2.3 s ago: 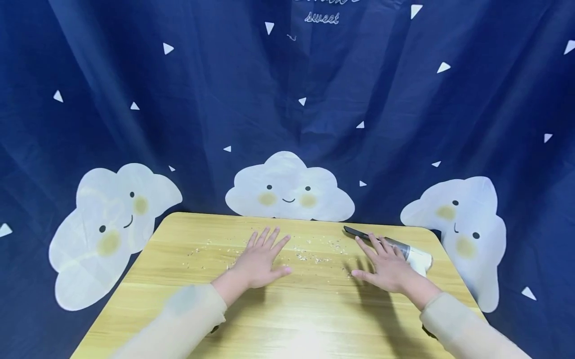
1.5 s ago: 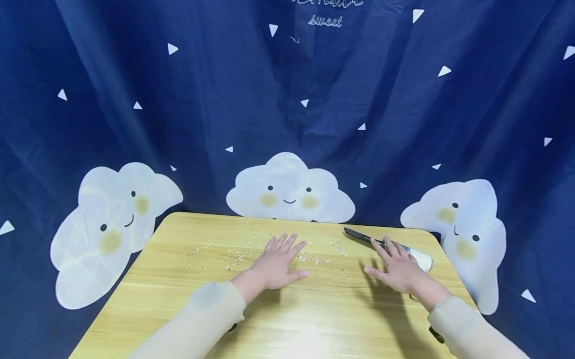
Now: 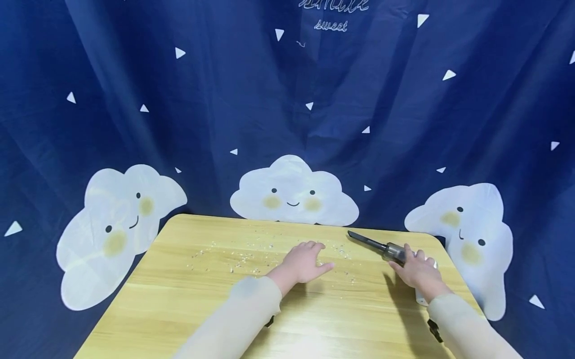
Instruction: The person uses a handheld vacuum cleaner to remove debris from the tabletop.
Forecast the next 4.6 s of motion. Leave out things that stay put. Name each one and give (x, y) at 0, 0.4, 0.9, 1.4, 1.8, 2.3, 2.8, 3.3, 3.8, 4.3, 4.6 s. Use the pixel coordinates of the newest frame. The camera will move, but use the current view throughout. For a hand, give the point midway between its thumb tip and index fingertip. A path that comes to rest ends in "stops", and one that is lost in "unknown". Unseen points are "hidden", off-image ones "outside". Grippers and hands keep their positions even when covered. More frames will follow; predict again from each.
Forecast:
white handheld vacuum with black nozzle: (404, 256) (406, 257) (409, 259) (410, 260) (410, 258) (408, 256) (397, 252) (384, 251) (377, 252) (368, 251) (361, 250)
left hand: (328, 256) (327, 248) (332, 253) (336, 257) (337, 259) (338, 261) (342, 261) (343, 259) (339, 256) (336, 254) (333, 256)
right hand: (398, 253) (409, 266) (421, 272) (417, 283) (420, 283) (419, 280) (411, 274) (401, 272) (394, 273) (385, 270) (377, 269)

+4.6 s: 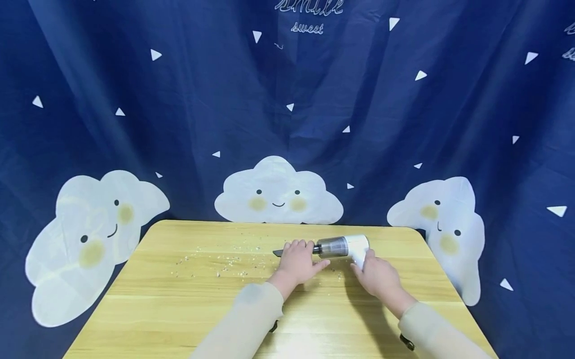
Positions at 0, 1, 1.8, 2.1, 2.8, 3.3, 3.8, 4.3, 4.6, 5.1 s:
white handheld vacuum with black nozzle: (345, 246) (332, 238) (331, 235) (331, 233) (348, 239) (356, 241) (364, 243) stops
left hand: (319, 254) (306, 246) (310, 242) (314, 242) (334, 245) (344, 250) (351, 253) stops
right hand: (361, 264) (340, 258) (340, 252) (339, 249) (356, 255) (367, 257) (373, 259) stops

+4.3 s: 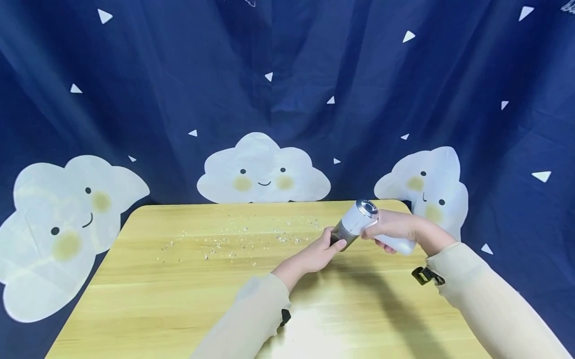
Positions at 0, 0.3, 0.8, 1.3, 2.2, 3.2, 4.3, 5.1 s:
white handheld vacuum with black nozzle: (353, 222) (354, 223) (353, 222) (352, 222) (353, 223) (353, 223) (341, 219) (341, 218)
left hand: (341, 235) (341, 234) (340, 235) (340, 235) (340, 235) (340, 236) (330, 226) (330, 223)
right hand: (362, 238) (362, 238) (362, 239) (362, 239) (362, 239) (361, 240) (350, 235) (350, 235)

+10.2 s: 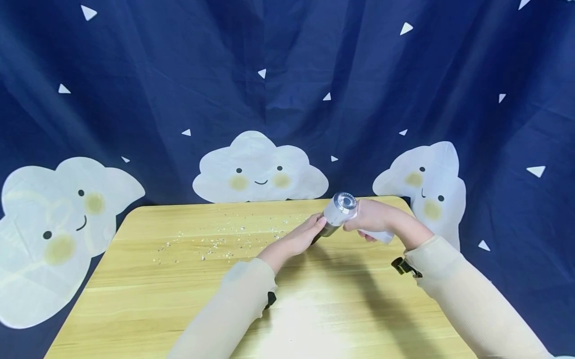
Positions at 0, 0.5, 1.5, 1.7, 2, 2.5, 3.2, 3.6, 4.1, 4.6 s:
left hand: (325, 215) (325, 213) (327, 207) (327, 206) (327, 205) (329, 207) (334, 210) (337, 211) (333, 211) (326, 207)
right hand: (346, 231) (347, 231) (351, 230) (352, 230) (352, 228) (353, 228) (357, 229) (361, 231) (357, 230) (352, 228)

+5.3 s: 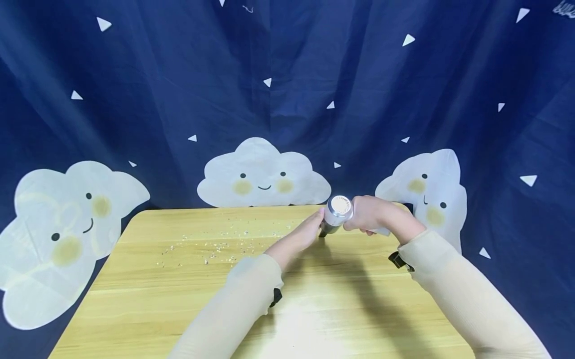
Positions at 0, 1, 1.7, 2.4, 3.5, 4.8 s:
right hand: (352, 229) (351, 227) (347, 226) (345, 226) (342, 223) (339, 223)

